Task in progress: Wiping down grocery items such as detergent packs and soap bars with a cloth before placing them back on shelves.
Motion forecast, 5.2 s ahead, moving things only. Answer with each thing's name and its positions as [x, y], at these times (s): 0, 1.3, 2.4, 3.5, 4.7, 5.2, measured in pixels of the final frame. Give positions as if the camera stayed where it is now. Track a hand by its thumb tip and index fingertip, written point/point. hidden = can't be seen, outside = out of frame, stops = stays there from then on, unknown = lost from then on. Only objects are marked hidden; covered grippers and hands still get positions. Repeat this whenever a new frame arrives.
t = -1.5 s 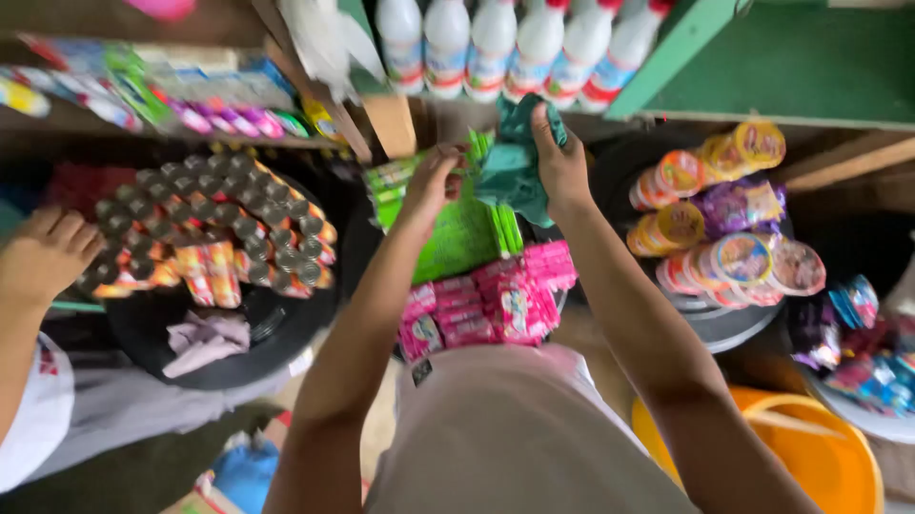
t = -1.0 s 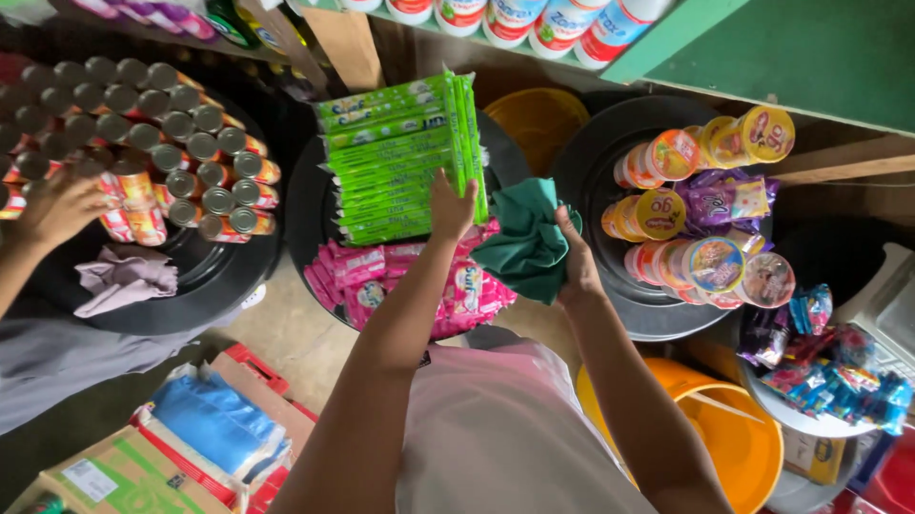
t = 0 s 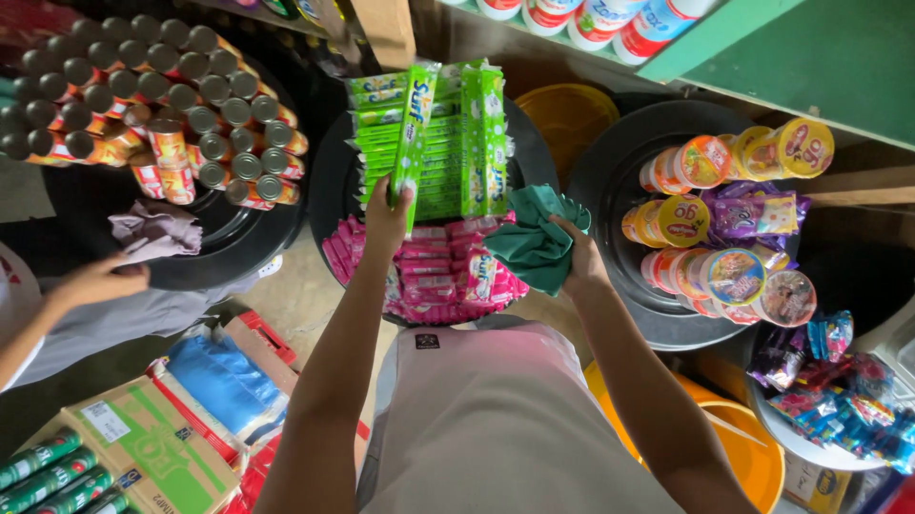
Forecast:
teal cleaning cloth: [536, 238] [390, 196] [483, 159] [445, 190] [562, 133] [645, 166]
green Surf detergent bar: [413, 140] [454, 124] [505, 146] [491, 140] [480, 247] [503, 253]
left hand: [412, 188]/[400, 174] [377, 154]/[422, 135] [490, 189]/[493, 143] [399, 135]/[473, 122] [456, 258]/[504, 178] [478, 258]/[539, 212]
right hand: [555, 217]/[539, 214] [374, 249]/[343, 200] [429, 196]/[448, 138] [402, 242]/[433, 167] [530, 168]/[554, 124] [670, 174]/[650, 129]

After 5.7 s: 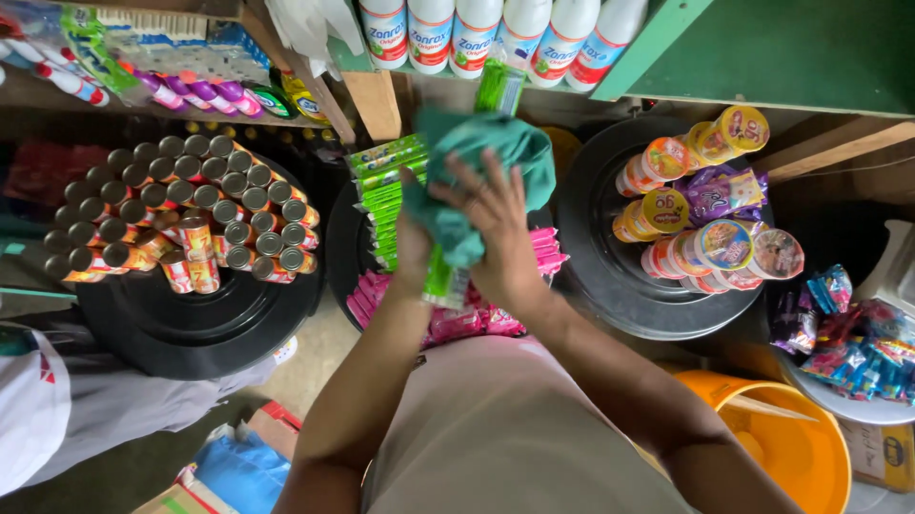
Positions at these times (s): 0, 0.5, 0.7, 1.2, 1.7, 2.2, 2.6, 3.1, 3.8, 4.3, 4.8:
teal cleaning cloth: [483, 174] [499, 72] [432, 167] [413, 137] [468, 233] [491, 281] [497, 279] [519, 266] [498, 192] outside outside
green Surf detergent bar: [475, 183] [477, 200] [446, 135] [412, 100] [418, 125] [459, 146] [466, 134] [491, 108] outside hidden hidden
left hand: [404, 172]/[465, 165] [396, 167]/[481, 150] [366, 159]/[431, 134] [336, 141]/[388, 105] [357, 127]/[398, 90] [459, 143]/[439, 93] [461, 136]/[437, 95] [483, 133]/[454, 65] outside unknown
right hand: [456, 234]/[437, 186] [470, 121]/[476, 86] [436, 240]/[423, 164] [413, 218]/[389, 139] [511, 268]/[471, 239] [496, 274]/[482, 219] [520, 254]/[487, 239] [579, 240]/[523, 217] [533, 145]/[509, 130] outside unknown

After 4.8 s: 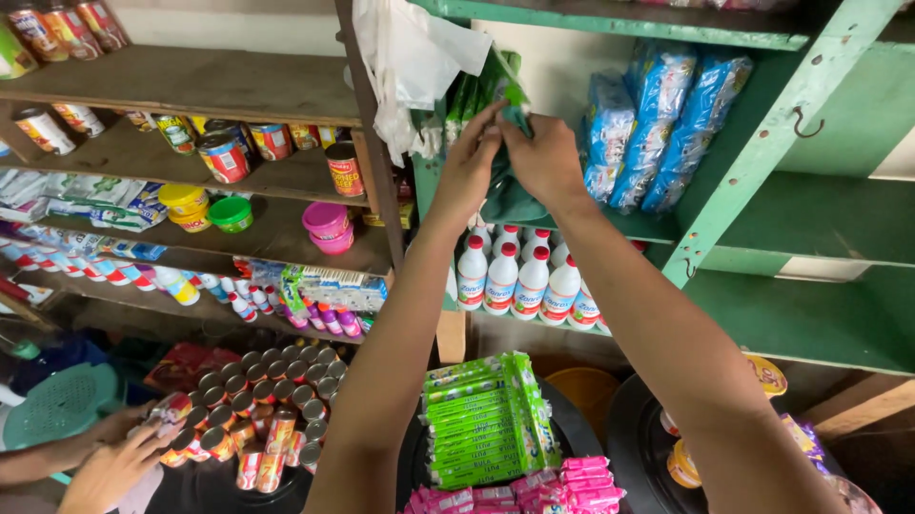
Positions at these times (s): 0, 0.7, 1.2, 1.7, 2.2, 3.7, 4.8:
teal cleaning cloth: [510, 186] [500, 183] [487, 167] [484, 178] [519, 330] [605, 466] [615, 489]
green Surf detergent bar: [506, 97] [477, 92] [471, 110] [471, 109] [450, 156] hidden hidden
green Surf detergent bar: [538, 411] [538, 411] [538, 411] [538, 411] [538, 411] [538, 411] [514, 415]
green Surf detergent bar: [519, 413] [519, 413] [519, 413] [519, 413] [519, 413] [519, 413] [501, 420]
left hand: [497, 132]/[504, 102] [463, 111]/[460, 92] [445, 123]/[439, 111] [441, 137]/[433, 108] [457, 226]/[432, 184] [545, 467]/[520, 443] [502, 479]/[476, 459]
right hand: [503, 122]/[512, 134] [475, 122]/[491, 125] [451, 123]/[475, 112] [446, 141]/[473, 108] [535, 271]/[510, 281] [614, 444]/[598, 444] [620, 466]/[605, 466]

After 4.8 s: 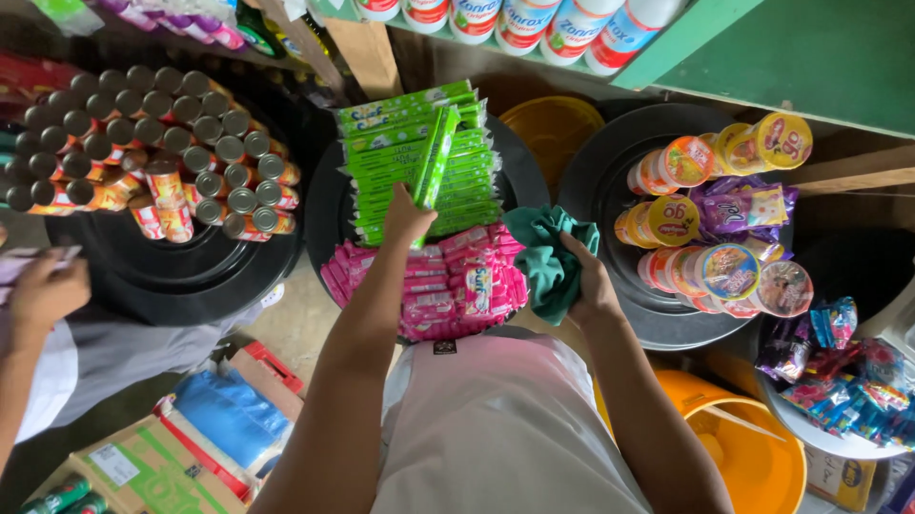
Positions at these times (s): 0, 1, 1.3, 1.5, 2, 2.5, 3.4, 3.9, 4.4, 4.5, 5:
teal cleaning cloth: [550, 257] [528, 190] [429, 238] [433, 262] [427, 254] [426, 250] [521, 128] [483, 150] [558, 121] [569, 127] [407, 257]
green Surf detergent bar: [439, 164] [351, 290] [397, 281] [450, 231] [417, 246] [369, 291] [417, 305] [423, 247] [407, 299] [408, 278] [429, 240]
green Surf detergent bar: [425, 164] [346, 247] stops
left hand: [433, 213]/[404, 188] [396, 212]/[451, 194] [418, 181]/[471, 179] [440, 179]/[485, 151] [431, 156]/[486, 124] [406, 180]/[472, 137] [420, 158]/[460, 135] [434, 164]/[472, 141] [448, 173]/[486, 143] [442, 162]/[475, 132] [429, 145]/[481, 122]
right hand: [564, 235]/[547, 231] [563, 175]/[526, 159] [448, 284]/[437, 241] [433, 323]/[393, 290] [417, 335]/[378, 290] [402, 323]/[366, 267] [455, 175]/[454, 119] [433, 201]/[431, 160] [572, 101]/[550, 77] [584, 112]/[568, 87] [402, 320]/[367, 279]

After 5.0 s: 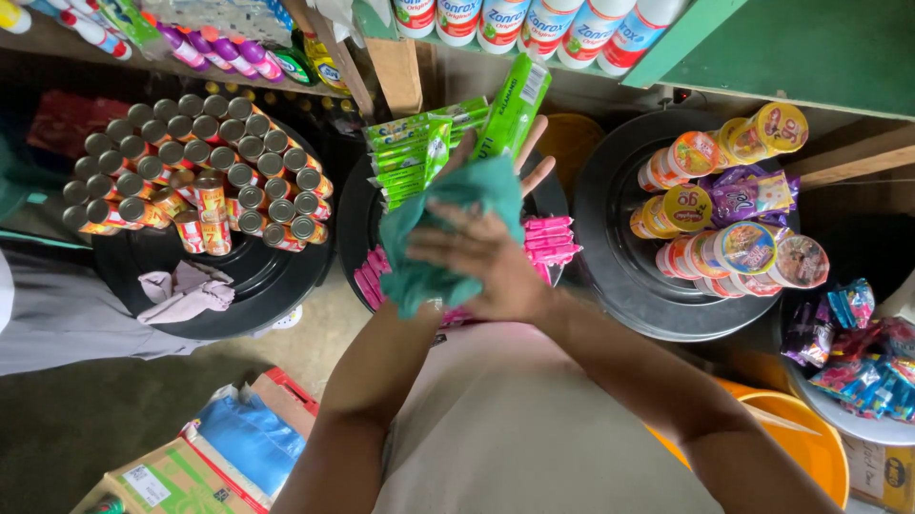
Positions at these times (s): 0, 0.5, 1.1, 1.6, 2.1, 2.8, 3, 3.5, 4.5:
teal cleaning cloth: [450, 228] [474, 175] [504, 126] [511, 238] [537, 259] [558, 247] [608, 226] [582, 207] [596, 29]
green Surf detergent bar: [497, 157] [485, 152] [478, 180] [445, 161] [464, 145] [494, 154] [546, 167] [580, 138] outside
left hand: [464, 133]/[509, 110] [459, 142]/[488, 120] [429, 116]/[501, 101] [424, 112]/[465, 95] [413, 120]/[433, 101] [415, 118]/[430, 86] [445, 158]/[453, 131] [518, 259]/[526, 181] outside
right hand: [447, 288]/[418, 246] [441, 242]/[438, 180] [476, 173]/[490, 114] [520, 223]/[516, 214] [545, 209]/[527, 207] [582, 203]/[563, 189] [641, 178]/[616, 166] [563, 205]/[572, 163] [505, 89]/outside

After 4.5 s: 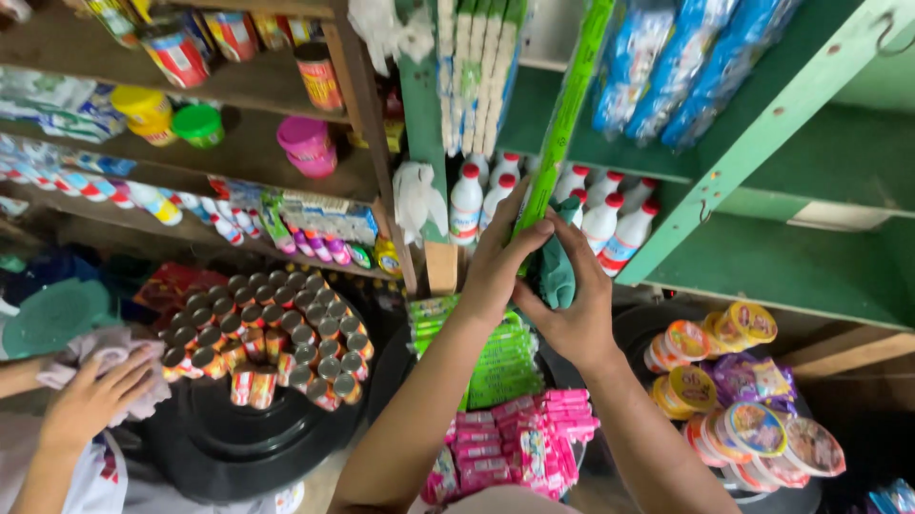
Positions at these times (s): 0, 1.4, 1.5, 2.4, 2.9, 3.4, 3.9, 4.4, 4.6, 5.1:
teal cleaning cloth: [556, 260] [475, 52] [477, 53] [556, 317] [562, 406] [545, 381] [532, 357] [469, 397] [503, 336] [473, 372]
green Surf detergent bar: [568, 107] outside outside hidden hidden hidden hidden hidden hidden hidden
green Surf detergent bar: [467, 331] [467, 331] [467, 331] [467, 331] [465, 335] [480, 329] [466, 321] [499, 302] [496, 305] [490, 273]
left hand: [545, 230]/[535, 179] [414, 10]/outside [416, 20]/[441, 6] [497, 326]/[493, 306] [458, 399]/[436, 365] [466, 382]/[461, 360] [430, 349]/[468, 330] [479, 338]/[510, 331] [472, 341]/[503, 335] [463, 322]/[504, 314]
right hand: [514, 285]/[552, 215] outside outside [586, 272]/[551, 275] [604, 379]/[565, 371] [576, 360]/[550, 356] [567, 337]/[534, 327] [466, 448]/[433, 410] [493, 377]/[484, 350] [458, 433]/[436, 387]

